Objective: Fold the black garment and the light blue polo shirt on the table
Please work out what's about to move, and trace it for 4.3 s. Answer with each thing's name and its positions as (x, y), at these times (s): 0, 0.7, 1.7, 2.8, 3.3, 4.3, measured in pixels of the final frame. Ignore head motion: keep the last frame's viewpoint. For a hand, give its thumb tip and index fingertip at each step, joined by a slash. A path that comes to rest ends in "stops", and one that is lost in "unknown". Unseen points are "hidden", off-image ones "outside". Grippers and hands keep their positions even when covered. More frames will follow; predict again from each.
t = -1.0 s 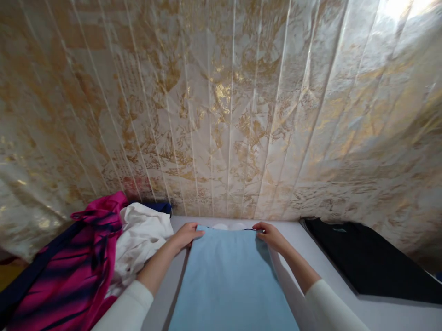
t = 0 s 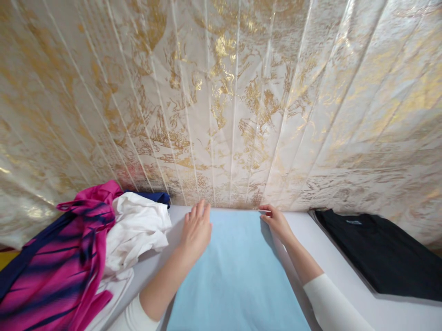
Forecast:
light blue polo shirt: (235, 274) (238, 271) (226, 274) (233, 279) stops
left hand: (210, 228)/(213, 211) (243, 289)/(235, 255) (203, 211)/(198, 211) (218, 243)/(210, 225) (220, 281)/(217, 254) (215, 252)/(211, 230)
right hand: (262, 217)/(259, 210) (273, 250)/(265, 237) (240, 266)/(242, 242) (244, 234)/(246, 218) (242, 283)/(247, 253) (251, 235)/(255, 221)

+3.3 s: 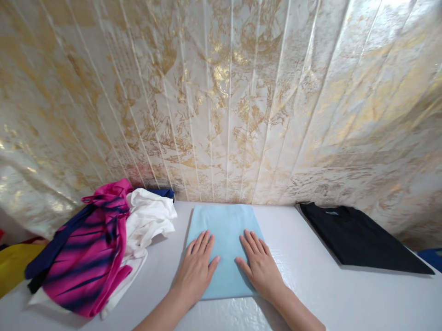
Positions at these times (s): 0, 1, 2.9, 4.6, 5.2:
light blue polo shirt: (225, 252) (225, 252) (232, 327) (231, 292) (231, 292)
left hand: (218, 256)/(216, 236) (215, 235)/(210, 218) outside outside/(188, 292) (210, 255)/(215, 235)
right hand: (236, 257)/(241, 236) (244, 222)/(249, 211) outside outside/(273, 300) (254, 250)/(251, 231)

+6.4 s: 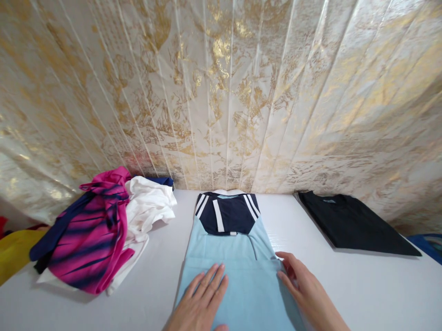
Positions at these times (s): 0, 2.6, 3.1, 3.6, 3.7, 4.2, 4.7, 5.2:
light blue polo shirt: (233, 267) hidden hidden (235, 285) (234, 256) (227, 230) (228, 241) (226, 242)

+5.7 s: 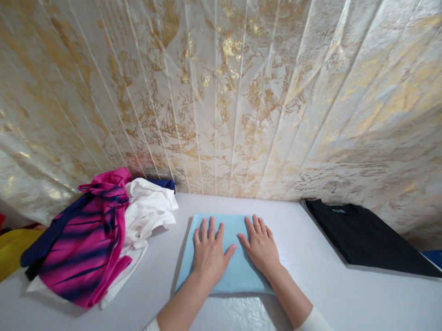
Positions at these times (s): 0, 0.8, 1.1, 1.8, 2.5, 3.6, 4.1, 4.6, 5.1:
light blue polo shirt: (231, 256) (231, 256) (231, 256) (231, 256) (231, 256) (251, 264) (237, 282) (236, 279) (236, 276)
left hand: (231, 245)/(222, 225) (226, 249)/(227, 229) (219, 245)/(212, 226) (217, 242)/(212, 224) (193, 256)/(187, 238) (214, 272)/(209, 250) (200, 244)/(193, 227) (194, 238)/(192, 229) (199, 230)/(196, 232)
right hand: (240, 236)/(247, 219) (231, 254)/(239, 232) (247, 248)/(255, 229) (237, 227)/(245, 213) (236, 238)/(242, 223) (241, 233)/(232, 228) (287, 249)/(279, 233) (269, 237)/(267, 232) (268, 231)/(268, 233)

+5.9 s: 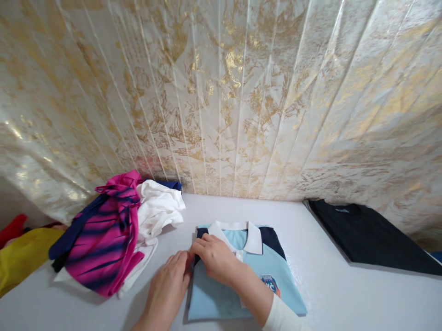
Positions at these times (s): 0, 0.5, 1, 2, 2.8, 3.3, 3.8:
left hand: (182, 271)/(190, 267) (186, 271)/(195, 273) (196, 288)/(191, 304) (198, 298)/(205, 263) (194, 300)/(208, 264) stops
right hand: (203, 259)/(193, 259) (209, 257)/(197, 260) (205, 250)/(196, 237) (194, 233)/(198, 232) (196, 236)/(199, 230) (198, 228)/(196, 229) (199, 226)/(196, 228)

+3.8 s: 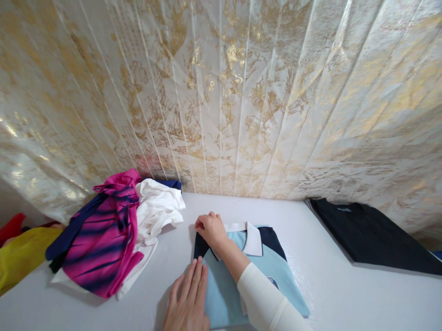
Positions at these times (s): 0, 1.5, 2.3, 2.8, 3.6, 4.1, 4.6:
left hand: (194, 303)/(208, 267) (292, 302)/(291, 268) (228, 257)/(226, 235) (220, 273)/(224, 247) (175, 289)/(179, 278) (194, 306)/(191, 314) (193, 294)/(187, 311)
right hand: (199, 226)/(196, 228) (269, 225)/(266, 225) (242, 258)/(244, 234) (233, 275)/(236, 243) (249, 276)/(247, 247) (244, 282)/(244, 250) (244, 281)/(245, 250)

